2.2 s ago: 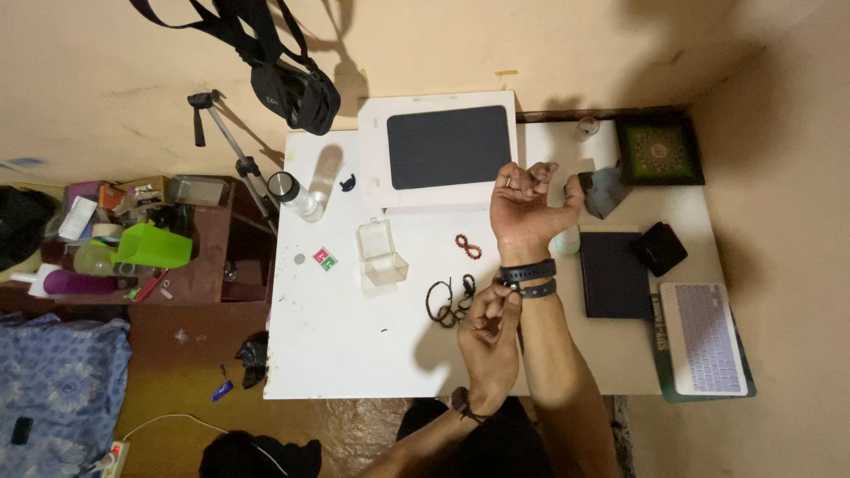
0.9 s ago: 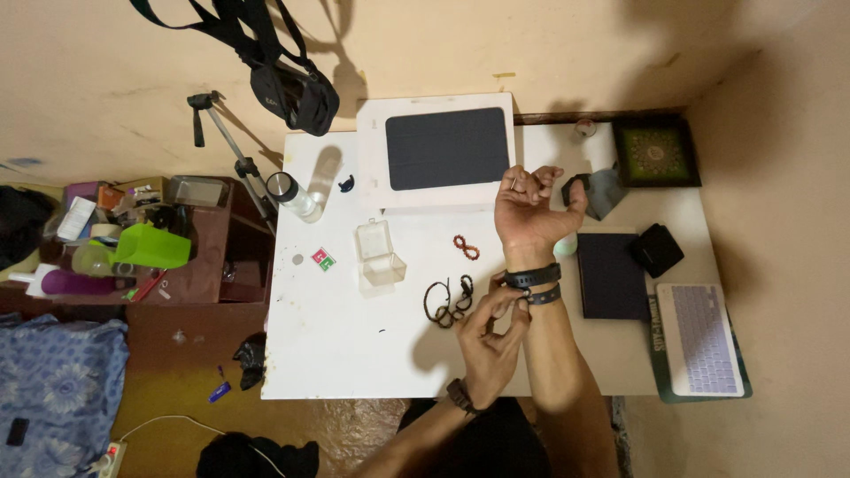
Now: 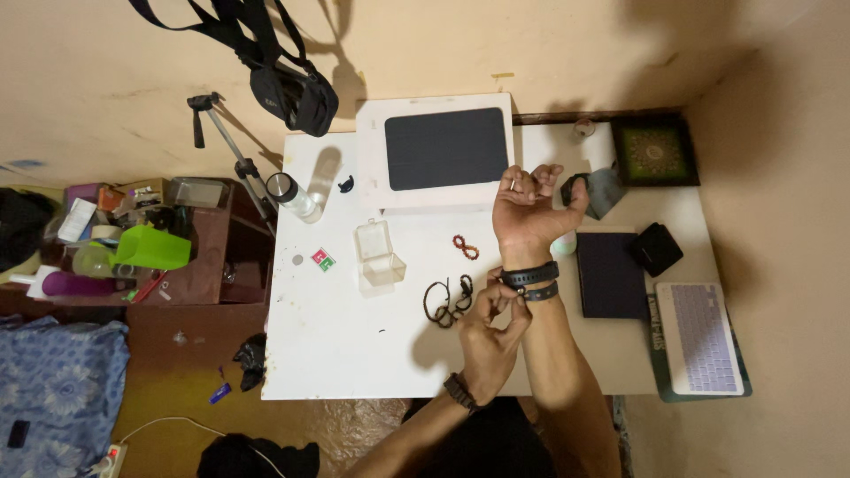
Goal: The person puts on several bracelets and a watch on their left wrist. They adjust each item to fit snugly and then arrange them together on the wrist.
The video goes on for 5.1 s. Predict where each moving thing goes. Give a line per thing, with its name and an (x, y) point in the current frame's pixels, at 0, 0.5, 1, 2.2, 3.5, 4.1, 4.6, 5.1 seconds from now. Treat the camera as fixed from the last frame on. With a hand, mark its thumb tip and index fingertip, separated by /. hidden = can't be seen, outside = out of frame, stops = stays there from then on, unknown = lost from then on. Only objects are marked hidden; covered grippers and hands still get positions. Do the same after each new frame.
left hand: (522, 303)/(514, 295) (521, 299)/(513, 294) (519, 304)/(513, 291) (525, 310)/(526, 291) (530, 300)/(530, 292) (530, 302)/(526, 291) (534, 305)/(530, 289) (530, 298)/(532, 286)
right hand: (582, 176)/(558, 177) (591, 174)/(562, 173) (584, 174)/(556, 174) (595, 177)/(566, 183) (610, 177)/(580, 179) (602, 178)/(576, 180) stops

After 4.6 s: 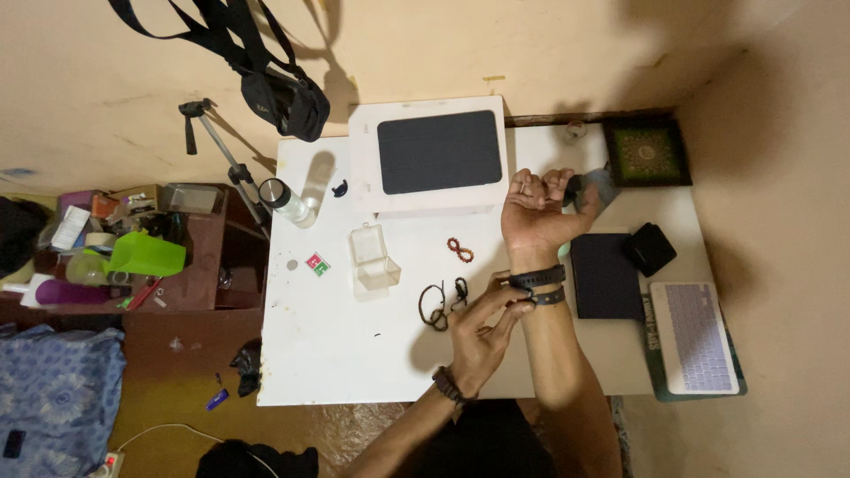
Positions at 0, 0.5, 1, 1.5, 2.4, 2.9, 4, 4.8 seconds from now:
left hand: (526, 307)/(522, 291) (522, 301)/(524, 289) (521, 301)/(518, 292) (510, 299)/(522, 290) (512, 310)/(521, 290) (523, 319)/(521, 295) (516, 310)/(505, 303) (515, 305)/(511, 296)

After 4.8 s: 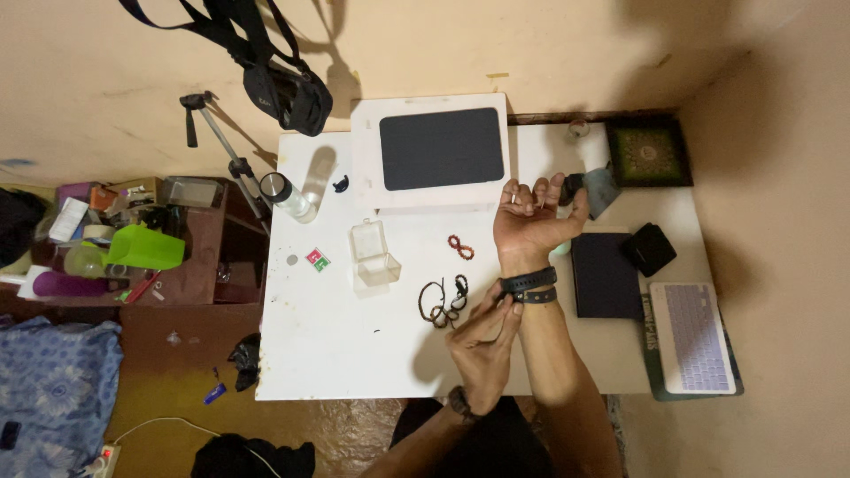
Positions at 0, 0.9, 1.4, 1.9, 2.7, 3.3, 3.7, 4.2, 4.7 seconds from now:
black studded strap bracelet: (537, 296) (538, 296) (539, 299) (544, 301) (543, 298) (542, 298) (554, 296) (559, 297) (560, 300)
left hand: (516, 303)/(511, 294) (513, 307)/(506, 297) (514, 313)/(505, 303) (520, 312)/(514, 304) (538, 313)/(519, 298) (517, 307)/(517, 313) (530, 308)/(525, 300) (534, 307)/(534, 301) (531, 306)/(534, 304)
right hand: (584, 189)/(558, 183) (587, 188)/(561, 181) (583, 189)/(563, 181) (592, 191)/(568, 183) (587, 192)/(557, 183) (585, 188)/(564, 178) (595, 187)/(575, 179) stops

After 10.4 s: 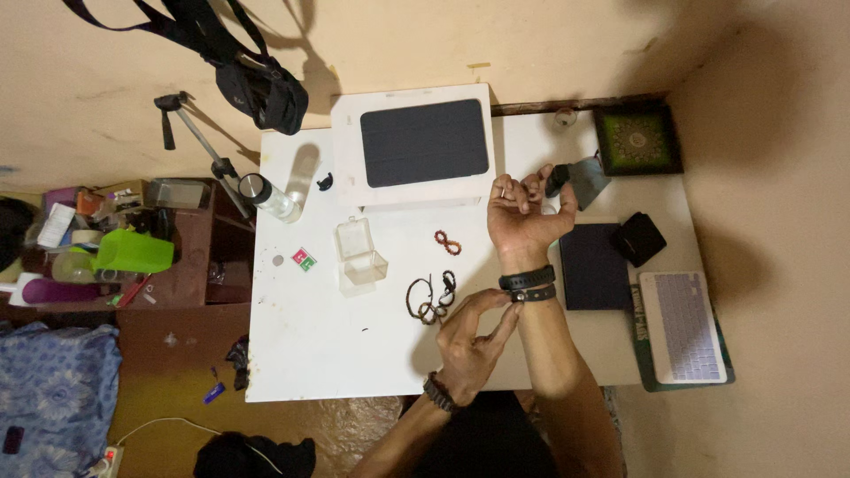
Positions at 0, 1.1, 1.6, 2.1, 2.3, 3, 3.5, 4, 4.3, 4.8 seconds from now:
red beaded bracelet: (448, 242) (448, 242) (448, 242) (448, 242) (448, 242) (448, 242) (452, 249) (451, 256) (448, 267) (432, 275)
black studded strap bracelet: (534, 293) (541, 297) (552, 304) (553, 312) (554, 315) (524, 320) (505, 317) (535, 337) (549, 359) (552, 368)
left hand: (518, 305)/(505, 296) (525, 310)/(517, 301) (533, 318)/(526, 308) (537, 328)/(527, 311) (537, 332)/(527, 316) (442, 322)/(438, 308) (424, 305)/(421, 296) (447, 291)/(450, 283) (460, 268)/(466, 261) (433, 267)/(427, 269)
right hand: (568, 182)/(550, 173) (562, 177)/(549, 171) (531, 177)/(526, 172) (534, 185)/(532, 178) (533, 188)/(527, 182) (464, 266)/(463, 258) (462, 269)/(466, 261) (468, 253)/(457, 258) (459, 267)/(453, 260) (452, 283)/(447, 282)

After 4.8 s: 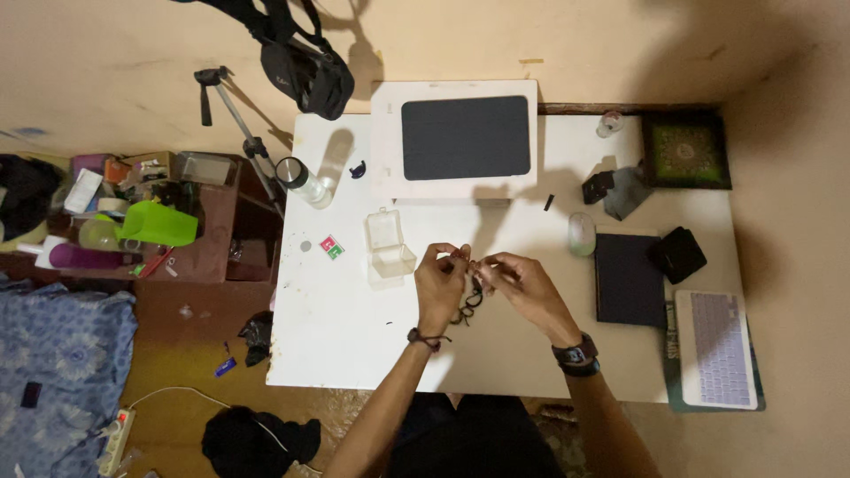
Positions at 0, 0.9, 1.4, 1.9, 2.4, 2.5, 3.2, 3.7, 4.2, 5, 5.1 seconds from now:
red beaded bracelet: (469, 264) (411, 303) (402, 303) (378, 340) (372, 337) (374, 337) (393, 355) (400, 352) (396, 337) stops
dark braided cord bracelet: (447, 289) (447, 289) (447, 289) (447, 289) (443, 282) (442, 266) (451, 284) (430, 272) (423, 277) stops
black studded strap bracelet: (580, 368) (550, 380) (560, 371) (528, 341) (511, 337) (521, 340) (562, 378) (552, 385) (546, 387) (540, 392) (539, 393)
left hand: (465, 256)/(458, 259) (456, 209)/(427, 177) (452, 217)/(475, 210) (417, 272)/(427, 268) (409, 277)/(416, 271) (414, 277)/(421, 272) (455, 291)/(469, 278) (441, 267)/(444, 236) (438, 255)/(419, 211) (447, 253)/(439, 211) (453, 246)/(427, 206)
right hand: (484, 275)/(478, 273) (434, 325)/(428, 316) (466, 286)/(461, 281) (468, 287)/(469, 279) (455, 276)/(463, 276) (456, 271)/(454, 271) (465, 291)/(461, 284) (456, 290)/(451, 284) stops

